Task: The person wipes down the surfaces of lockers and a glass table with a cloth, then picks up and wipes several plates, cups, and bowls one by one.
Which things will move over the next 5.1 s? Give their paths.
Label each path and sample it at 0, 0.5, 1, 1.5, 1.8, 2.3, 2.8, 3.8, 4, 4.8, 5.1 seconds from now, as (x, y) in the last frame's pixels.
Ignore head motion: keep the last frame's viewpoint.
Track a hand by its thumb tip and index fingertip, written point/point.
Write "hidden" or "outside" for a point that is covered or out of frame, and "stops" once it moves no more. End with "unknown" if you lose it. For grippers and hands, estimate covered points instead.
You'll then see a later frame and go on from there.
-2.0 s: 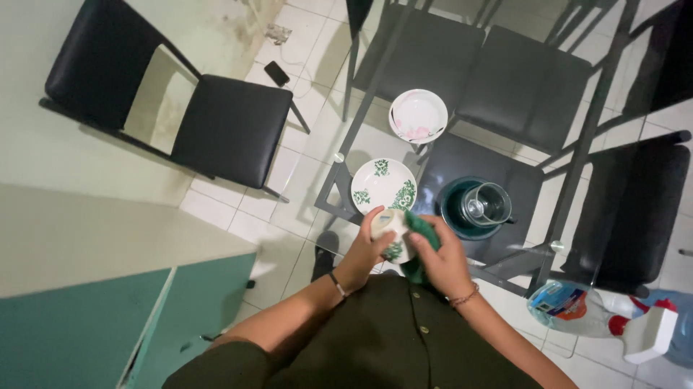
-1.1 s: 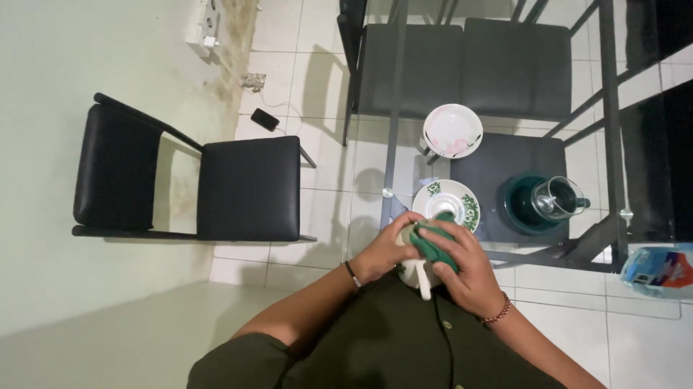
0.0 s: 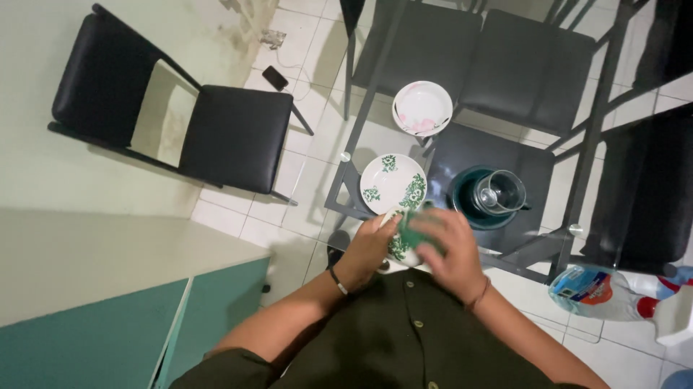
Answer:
white cup with green floral pattern: (401, 242) (404, 238) (388, 219) (405, 244) (401, 239) (384, 226) (388, 231) (401, 224) (398, 221) (403, 187) (406, 186)
green cloth: (417, 228) (418, 208) (420, 221) (417, 218) (429, 244) (436, 223) (419, 262) (431, 248) (420, 250) (453, 249) (455, 248)
left hand: (396, 220)/(410, 225) (387, 215)/(401, 223) (364, 202)/(385, 200) (382, 217)/(400, 224) (379, 209)/(388, 211) (365, 208)/(379, 206) (396, 232)/(390, 208) (397, 231)/(397, 197) (398, 221)/(395, 196) (409, 204)/(397, 169) (411, 205)/(401, 171)
right hand: (416, 245)/(412, 221) (416, 217)/(420, 204) (414, 237)/(418, 217) (420, 215)/(405, 209) (425, 220)/(409, 220) (438, 209)/(445, 191) (409, 231)/(391, 238) (407, 255)/(405, 232) (403, 253)/(405, 232) (447, 258)/(452, 241) (448, 257)/(453, 241)

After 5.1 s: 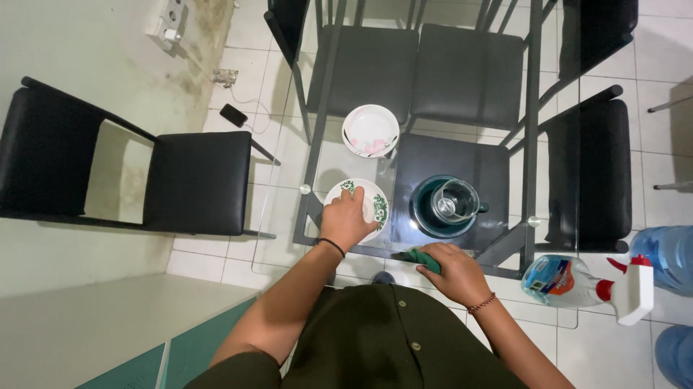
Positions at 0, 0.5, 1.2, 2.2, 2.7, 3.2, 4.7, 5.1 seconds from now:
green cloth: (422, 259) (425, 257) (425, 264) (413, 313) (396, 269) (429, 262) (442, 254) (437, 263)
white saucer with pink flowers: (370, 131) (370, 131) (370, 131) (370, 140) (380, 238) (400, 271) (419, 274) (413, 262)
left hand: (375, 225)/(359, 195) (377, 225)/(357, 196) (360, 184)/(348, 177) (350, 141)/(354, 134) (363, 220)/(374, 212) (378, 247)/(385, 238) (394, 265)/(402, 261) (382, 254)/(391, 244)
right hand: (417, 270)/(420, 253) (420, 267)/(422, 250) (417, 272)/(424, 258) (412, 287)/(422, 273) (362, 282)/(361, 260) (412, 280)/(408, 263) (427, 270)/(432, 245) (421, 287)/(421, 265)

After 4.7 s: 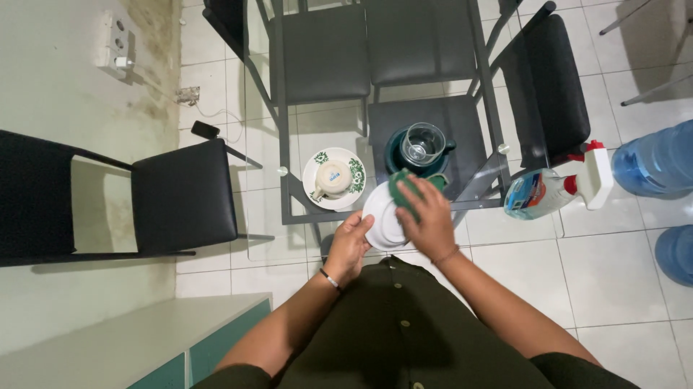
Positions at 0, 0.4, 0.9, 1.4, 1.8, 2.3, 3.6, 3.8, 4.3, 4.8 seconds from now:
green cloth: (406, 192) (405, 203) (407, 198) (399, 216) (402, 185) (420, 217) (432, 234) (361, 195) (362, 194) (402, 195)
white saucer with pink flowers: (390, 216) (381, 206) (373, 208) (377, 209) (394, 216) (379, 218) (393, 209) (394, 211) (393, 218) (377, 224)
clear glass cup: (423, 144) (423, 144) (423, 144) (423, 144) (423, 144) (423, 144) (395, 218) (396, 222) (390, 222) (372, 225)
left hand: (369, 218)/(377, 213) (355, 210)/(363, 200) (345, 212)/(353, 201) (355, 227)/(361, 219) (380, 246)/(391, 238) (353, 226)/(360, 207) (369, 207)/(374, 196) (371, 208)/(379, 197) (369, 210)/(380, 202) (358, 209)/(369, 204)
right hand: (396, 210)/(394, 186) (396, 229)/(389, 207) (398, 223)/(402, 192) (414, 215)/(413, 186) (427, 203)/(411, 188) (405, 192)/(398, 174) (410, 202)/(406, 207) (409, 204)/(403, 209) (402, 203)/(397, 204) (388, 211)/(384, 209)

